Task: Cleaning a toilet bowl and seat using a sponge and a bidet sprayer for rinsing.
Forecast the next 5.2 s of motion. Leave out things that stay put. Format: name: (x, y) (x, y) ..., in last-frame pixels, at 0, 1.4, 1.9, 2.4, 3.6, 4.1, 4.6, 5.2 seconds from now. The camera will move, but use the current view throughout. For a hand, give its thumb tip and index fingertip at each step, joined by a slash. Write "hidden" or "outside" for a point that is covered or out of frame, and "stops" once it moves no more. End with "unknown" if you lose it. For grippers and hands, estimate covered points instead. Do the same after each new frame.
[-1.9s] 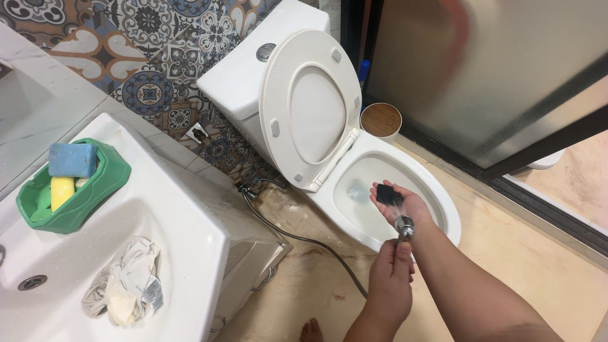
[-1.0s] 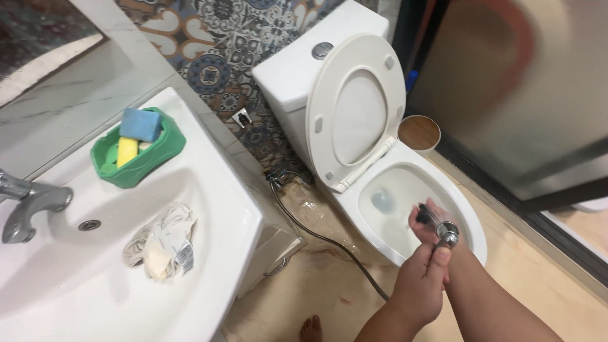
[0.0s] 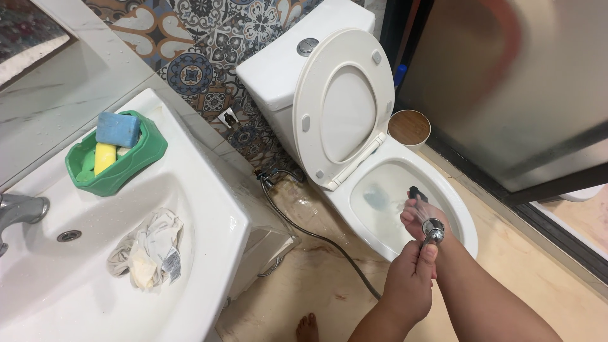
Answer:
black scouring sponge: (417, 195) (342, 69) (271, 44) (281, 53) (286, 57) stops
chrome bidet sprayer: (432, 236) hidden hidden (306, 200) (360, 225) (437, 271) (414, 216) (366, 210)
right hand: (412, 196)/(410, 193) (341, 76)/(335, 51) (274, 47)/(269, 37) (274, 56)/(276, 41) (494, 209)/(481, 204) (560, 227)/(544, 220) (573, 242)/(549, 232) (474, 170)/(459, 170)

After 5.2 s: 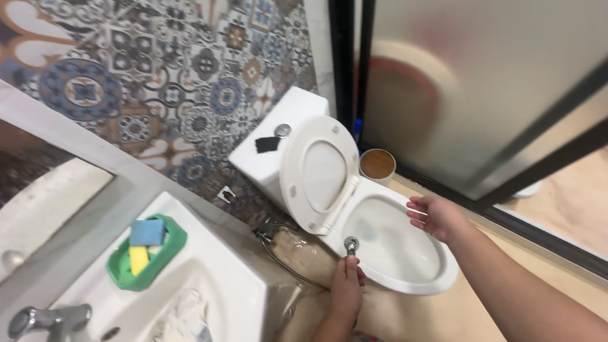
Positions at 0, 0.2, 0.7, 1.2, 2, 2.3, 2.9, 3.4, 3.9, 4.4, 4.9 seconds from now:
chrome bidet sprayer: (351, 249) (340, 239) (295, 178) (367, 179) (434, 211) (440, 224) (451, 242) (469, 251) (465, 262) (473, 252) (483, 258)
left hand: (350, 258)/(360, 264) (337, 250)/(350, 255) (291, 184)/(307, 185) (343, 168)/(345, 177) (274, 128)/(278, 139) (274, 134)/(282, 140) (271, 167)/(268, 161) (414, 278)/(416, 278) (435, 235)/(431, 234) (351, 215)/(350, 212) (281, 231)/(285, 234)
right hand: (421, 201)/(412, 201) (379, 178)/(376, 181) (323, 148)/(331, 177) (367, 183)/(350, 198) (445, 210)/(424, 225) (450, 223)/(426, 239) (461, 241)/(446, 263) (479, 251)/(466, 273) (473, 260)/(463, 282) (483, 250)/(469, 274) (494, 255)/(479, 278)

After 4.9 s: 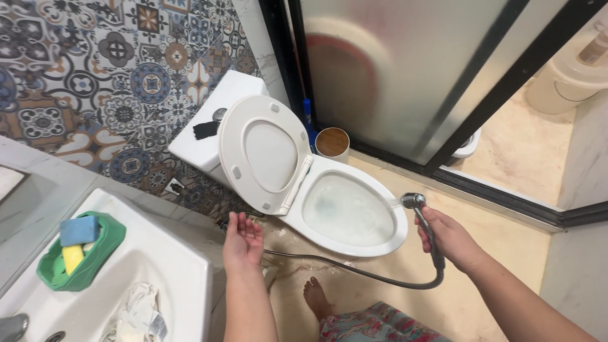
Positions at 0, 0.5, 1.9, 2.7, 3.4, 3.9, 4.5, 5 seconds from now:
chrome bidet sprayer: (417, 210) (415, 210) (397, 202) (386, 199) (360, 185) (332, 188) (279, 200) (282, 206)
left hand: (233, 213)/(237, 216) (221, 224)/(226, 217) (209, 205)/(216, 198) (208, 205)/(215, 198) (320, 157)/(318, 159) (341, 189)/(327, 185) (269, 206)/(283, 188) (271, 208)/(282, 198)
right hand: (425, 206)/(415, 228) (422, 205)/(410, 227) (405, 199)/(391, 219) (391, 195)/(381, 214) (361, 182)/(356, 199) (328, 207)/(333, 209) (327, 208)/(328, 200) (322, 201)/(322, 196)

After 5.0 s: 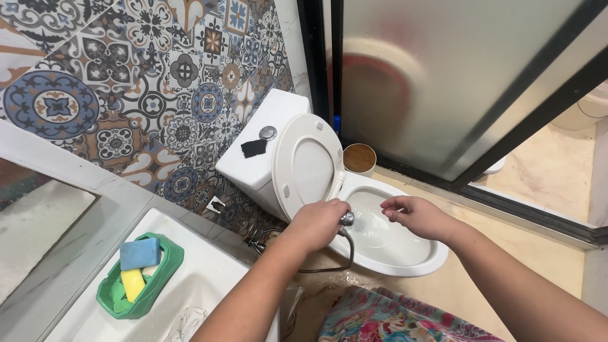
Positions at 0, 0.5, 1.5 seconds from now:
chrome bidet sprayer: (346, 219) (259, 209) (224, 201)
left hand: (336, 222)/(344, 212) (246, 208)/(266, 206) (211, 201)/(224, 198)
right hand: (388, 214)/(383, 210) (392, 214)/(390, 209) (407, 212)/(404, 213)

